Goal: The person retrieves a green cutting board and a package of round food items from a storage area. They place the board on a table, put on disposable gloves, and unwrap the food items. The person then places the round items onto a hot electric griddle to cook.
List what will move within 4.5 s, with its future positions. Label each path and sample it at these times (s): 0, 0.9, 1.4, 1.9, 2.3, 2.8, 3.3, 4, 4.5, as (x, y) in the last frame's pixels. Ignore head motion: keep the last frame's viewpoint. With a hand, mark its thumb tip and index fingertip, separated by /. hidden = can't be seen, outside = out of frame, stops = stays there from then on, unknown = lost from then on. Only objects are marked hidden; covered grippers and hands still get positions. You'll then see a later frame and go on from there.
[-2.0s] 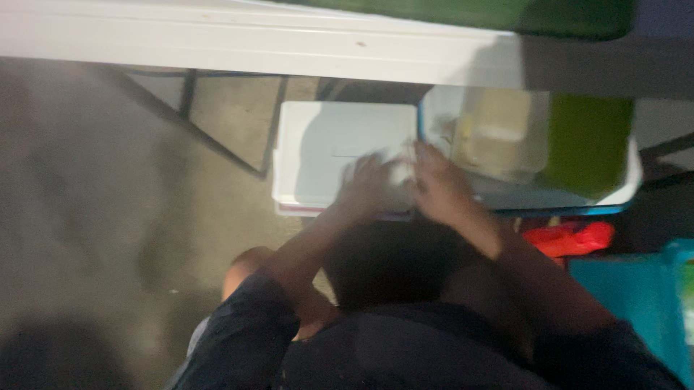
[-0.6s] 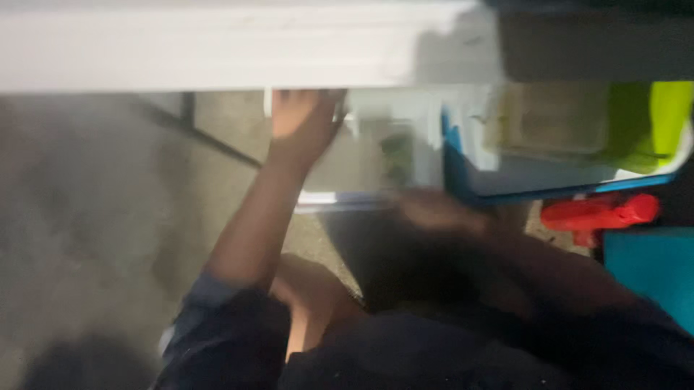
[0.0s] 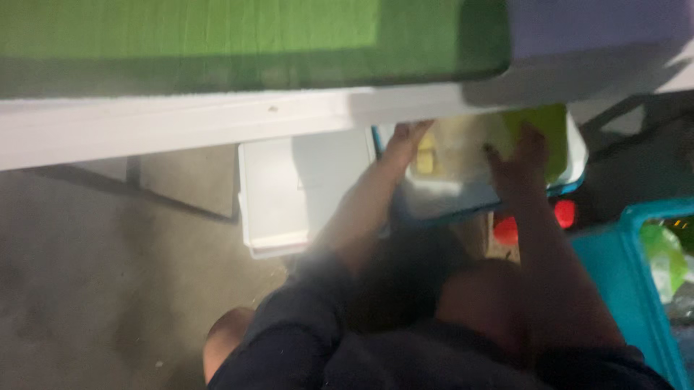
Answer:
clear container of cheese slices: (458, 149) (308, 194) (269, 204) (278, 188) (273, 189) (261, 190) stops
lime green lidded container: (542, 141) (542, 141) (507, 169) (395, 186) (343, 198) hidden hidden hidden hidden
large cooler lid with cup holders: (461, 193) (461, 193) (461, 193) (461, 193) (461, 193) (515, 167) (488, 134) (469, 123) (459, 116)
clear plastic patty container: hidden hidden hidden hidden hidden hidden (476, 167) (460, 175) (492, 209)
clear plastic container lid: hidden hidden hidden hidden hidden hidden (477, 162) (461, 168) (492, 203)
left hand: (434, 112)/(417, 95) (286, 195)/(284, 183) (288, 219)/(252, 184) (314, 229)/(304, 172) (325, 223)/(302, 170) (400, 217)/(413, 181) (400, 123)/(401, 112) (378, 112)/(379, 95) (433, 128)/(443, 107)
right hand: (485, 146)/(518, 119) (325, 196)/(336, 166) (463, 168)/(488, 135) (427, 171)/(427, 174) (371, 193)/(377, 183) (481, 201)/(474, 165) (529, 126)/(538, 115) (451, 203)/(456, 204) (536, 266)/(531, 259)

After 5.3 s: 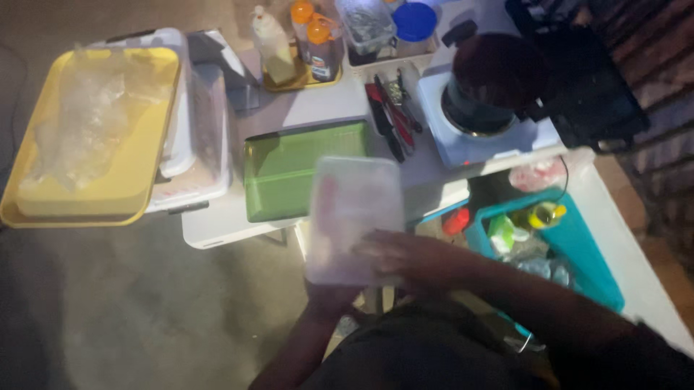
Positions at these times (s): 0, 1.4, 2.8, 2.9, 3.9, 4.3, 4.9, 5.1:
clear plastic patty container: (356, 220) (323, 178) (340, 150) (340, 150) (324, 167) (323, 169) (315, 163) (315, 184)
clear plastic container lid: (356, 214) (324, 174) (339, 148) (339, 148) (324, 167) (322, 167) (304, 144) (308, 138)
left hand: (317, 248)/(355, 203) (302, 184)/(304, 177) (320, 189)/(306, 179) (319, 199)/(305, 189) (284, 141)/(291, 133) (301, 147)/(310, 143) (298, 158)/(297, 153) (288, 169)/(285, 155)
right hand: (388, 278)/(367, 259) (523, 166)/(529, 157) (587, 76)/(584, 74) (577, 87)/(574, 85) (298, 144)/(304, 140) (296, 147)/(300, 147) (296, 135)/(292, 130) (331, 125)/(320, 126)

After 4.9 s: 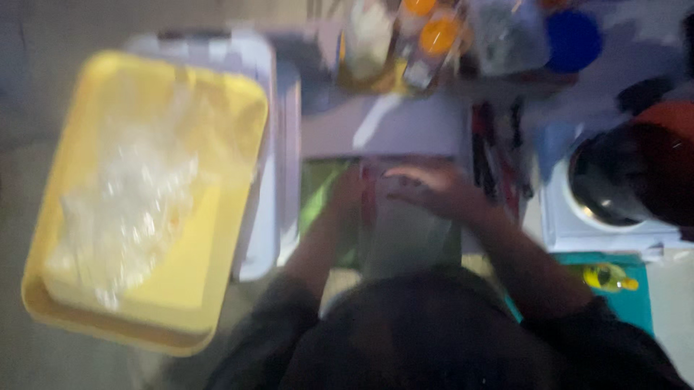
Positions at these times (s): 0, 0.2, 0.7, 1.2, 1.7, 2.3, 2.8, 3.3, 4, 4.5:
clear plastic patty container: (401, 222) (379, 214) (357, 219) (367, 214) (349, 254) stops
clear plastic container lid: (410, 222) (428, 238) (425, 213) (428, 216) (416, 248) stops
clear disposable glove: (125, 211) (125, 211) (125, 211) (125, 211) (125, 211) (150, 177) (380, 194) (514, 124) (486, 156) hidden
clear disposable glove: (163, 146) (163, 146) (163, 146) (163, 146) (163, 146) (163, 146) (163, 146) (163, 146) (163, 146) (146, 120)
left hand: (372, 177)/(372, 166) (352, 179)/(352, 156) (356, 205)/(354, 182) (359, 207)/(365, 195) (356, 314)/(362, 280) outside/(2, 282) (440, 108)/(438, 108) (481, 170)/(485, 180) (455, 251)/(447, 227) (161, 145)/(113, 122)
right hand: (401, 196)/(395, 178) (474, 238)/(452, 223) (435, 221)/(429, 212) (434, 236)/(431, 211) (381, 218)/(375, 190) (140, 154)/(80, 96) (437, 233)/(397, 206) (646, 149)/(582, 77) (557, 131)/(501, 108) (304, 77)/(303, 50)

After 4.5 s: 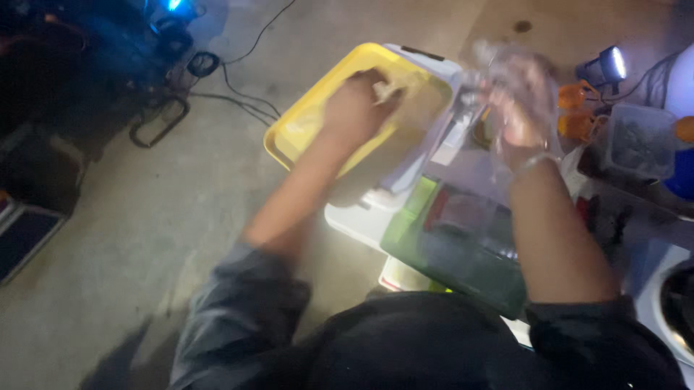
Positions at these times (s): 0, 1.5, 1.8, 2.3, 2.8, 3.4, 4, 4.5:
clear disposable glove: (380, 95) (480, 167) (445, 191) (429, 201) (398, 235) hidden hidden hidden
clear plastic wrapper: hidden hidden hidden hidden hidden (464, 233) (447, 219) (440, 219)
stack of round patties: (461, 214) hidden hidden hidden hidden (464, 236) (447, 216) (439, 220)
left hand: (403, 101)/(382, 82) (455, 195)/(483, 162) (402, 226)/(460, 181) (399, 237)/(424, 176) (357, 236)/(393, 177) (424, 251)/(416, 223) (436, 235)/(434, 217) (429, 234)/(431, 222)
right hand: (511, 95)/(516, 83) (459, 269)/(450, 254) (455, 286)/(440, 268) (433, 305)/(423, 300) (412, 376)/(394, 355) (458, 243)/(458, 230) (452, 226)/(450, 228) (451, 234)/(451, 234)

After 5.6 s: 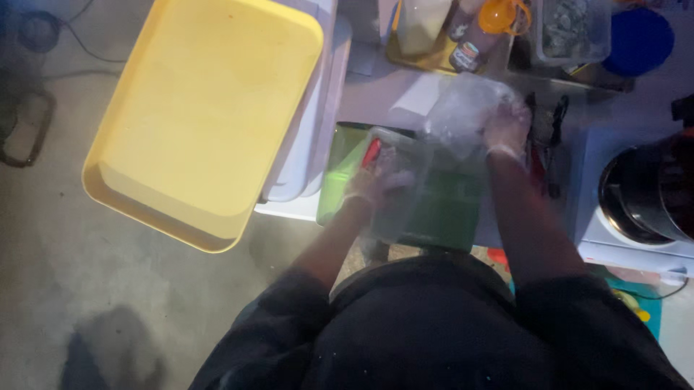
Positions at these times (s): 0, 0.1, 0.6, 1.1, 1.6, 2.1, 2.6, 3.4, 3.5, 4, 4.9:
clear plastic wrapper: (466, 114) (470, 117) (457, 134) stops
stack of round patties: (393, 173) (393, 170) (391, 168) (393, 177) (392, 179) (395, 240) (359, 247) (379, 245) (374, 244) (316, 251) (350, 219)
left hand: (393, 185)/(406, 167) (395, 181)/(408, 168) (397, 179)/(396, 152) (397, 178)/(396, 164) (389, 203)/(367, 160) (299, 268)/(358, 194) (292, 236)/(352, 184) (342, 222)/(375, 212) (341, 226)/(372, 210) (276, 257)/(318, 216) (327, 266)/(316, 205)
right hand: (484, 111)/(503, 94) (485, 110)/(506, 94) (454, 141)/(480, 109) (402, 185)/(392, 170) (400, 195)/(396, 163) (413, 235)/(389, 193) (390, 242)/(385, 203) (373, 208)/(367, 200) (369, 207)/(362, 199) (402, 129)/(399, 120) (398, 173)/(393, 159)

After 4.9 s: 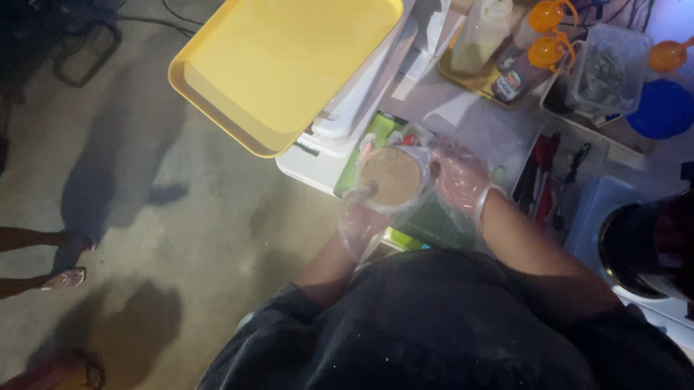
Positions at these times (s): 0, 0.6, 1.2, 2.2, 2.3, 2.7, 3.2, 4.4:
stack of round patties: (390, 178) (397, 179) (396, 186) (399, 183) (399, 184) (401, 194) (405, 199) (423, 177)
left hand: (373, 193)/(374, 147) (391, 198)/(377, 148) (405, 194)/(382, 159) (407, 188)/(386, 162) (406, 188)/(384, 163) (419, 199)/(394, 176) (420, 210)/(393, 182) (412, 173)/(425, 160)
right hand: (436, 157)/(433, 146) (422, 165)/(421, 152) (428, 173)/(425, 162) (424, 169)/(421, 160) (425, 165)/(422, 156) (412, 170)/(410, 161) (407, 180)/(404, 177) (448, 191)/(458, 177)

